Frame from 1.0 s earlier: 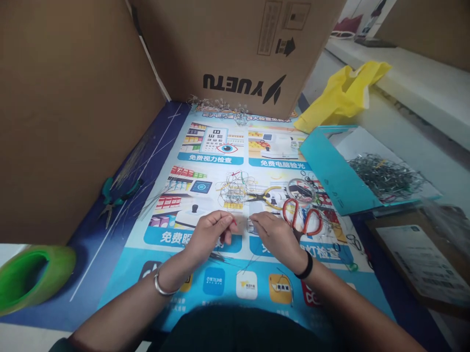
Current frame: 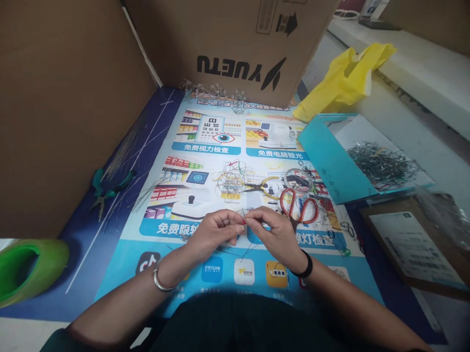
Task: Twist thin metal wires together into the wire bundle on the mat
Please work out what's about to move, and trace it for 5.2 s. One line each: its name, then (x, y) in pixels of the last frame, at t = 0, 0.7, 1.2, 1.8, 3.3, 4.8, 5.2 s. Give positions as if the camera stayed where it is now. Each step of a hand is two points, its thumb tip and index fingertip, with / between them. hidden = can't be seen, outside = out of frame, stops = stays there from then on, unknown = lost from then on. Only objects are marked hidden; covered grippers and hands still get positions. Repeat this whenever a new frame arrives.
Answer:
left hand: (244, 226)/(243, 225) (241, 222)/(238, 225) (238, 227)/(240, 231) (237, 225)/(237, 226) (233, 227)/(236, 233) (236, 223)/(239, 228) (235, 226)/(240, 233)

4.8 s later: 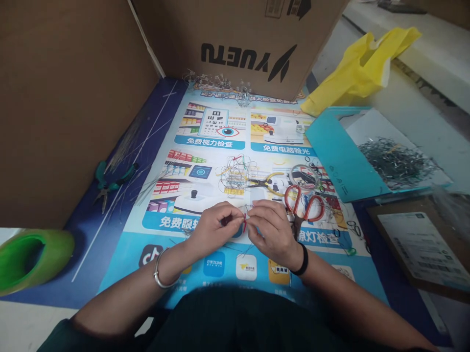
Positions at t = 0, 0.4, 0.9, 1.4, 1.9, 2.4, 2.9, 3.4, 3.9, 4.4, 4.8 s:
left hand: (240, 219)/(243, 224) (238, 222)/(243, 229) (244, 223)/(241, 228) (240, 224)/(239, 227) (243, 223)/(240, 229) (236, 212)/(234, 216) (237, 223)/(240, 224) (238, 226)/(240, 231) (236, 219)/(239, 225) (238, 220)/(241, 225) (240, 224)/(240, 229)

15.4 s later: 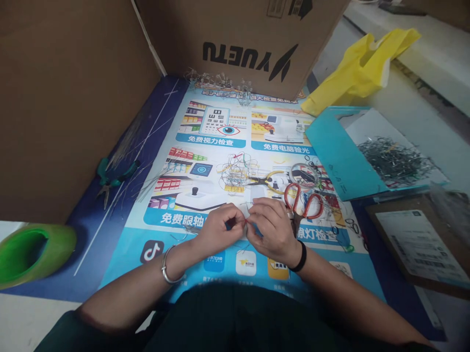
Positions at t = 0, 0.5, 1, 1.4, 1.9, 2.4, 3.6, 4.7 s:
short red twisted wire: (246, 221) (245, 222) (244, 219) (247, 220) (247, 217) (249, 215) (259, 205) (259, 205)
left hand: (239, 225)/(241, 229) (238, 223)/(239, 227) (238, 223)/(239, 225) (245, 224)/(243, 224) (240, 222)/(241, 225) (245, 219)/(243, 224) (240, 220)/(244, 221) (232, 211)/(233, 213)
right hand: (251, 221)/(248, 223) (251, 223)/(246, 222) (256, 216)/(253, 218) (255, 218)/(253, 218) (256, 219)/(251, 218) (257, 213)/(254, 217) (245, 223)/(239, 221) (242, 215)/(236, 214)

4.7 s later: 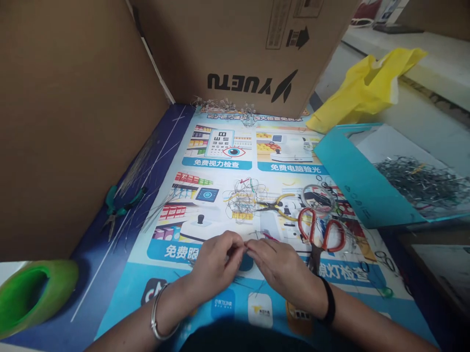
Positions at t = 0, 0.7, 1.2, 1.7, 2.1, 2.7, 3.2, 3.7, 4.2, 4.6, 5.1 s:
thin silver wire piece: (245, 244) (234, 220) (238, 219) (250, 214) (259, 208) (263, 208) (263, 209) (261, 209) (255, 215) stops
left hand: (240, 248)/(241, 251) (225, 218)/(220, 216) (236, 216)/(236, 219) (240, 211)/(241, 215) (247, 208)/(250, 211) (253, 216)/(256, 218) (254, 220)/(258, 220) (251, 224)/(258, 219) (252, 220)/(255, 221) (250, 217)/(251, 217) (251, 215)/(247, 218)
right hand: (252, 252)/(245, 250) (250, 236)/(241, 236) (247, 233)/(239, 233) (265, 222)/(261, 228) (278, 212)/(275, 213) (279, 209)/(275, 210) (278, 209)/(274, 211) (283, 207)/(282, 207) (267, 223)/(260, 221) (261, 236)/(249, 232) (262, 237)/(253, 235)

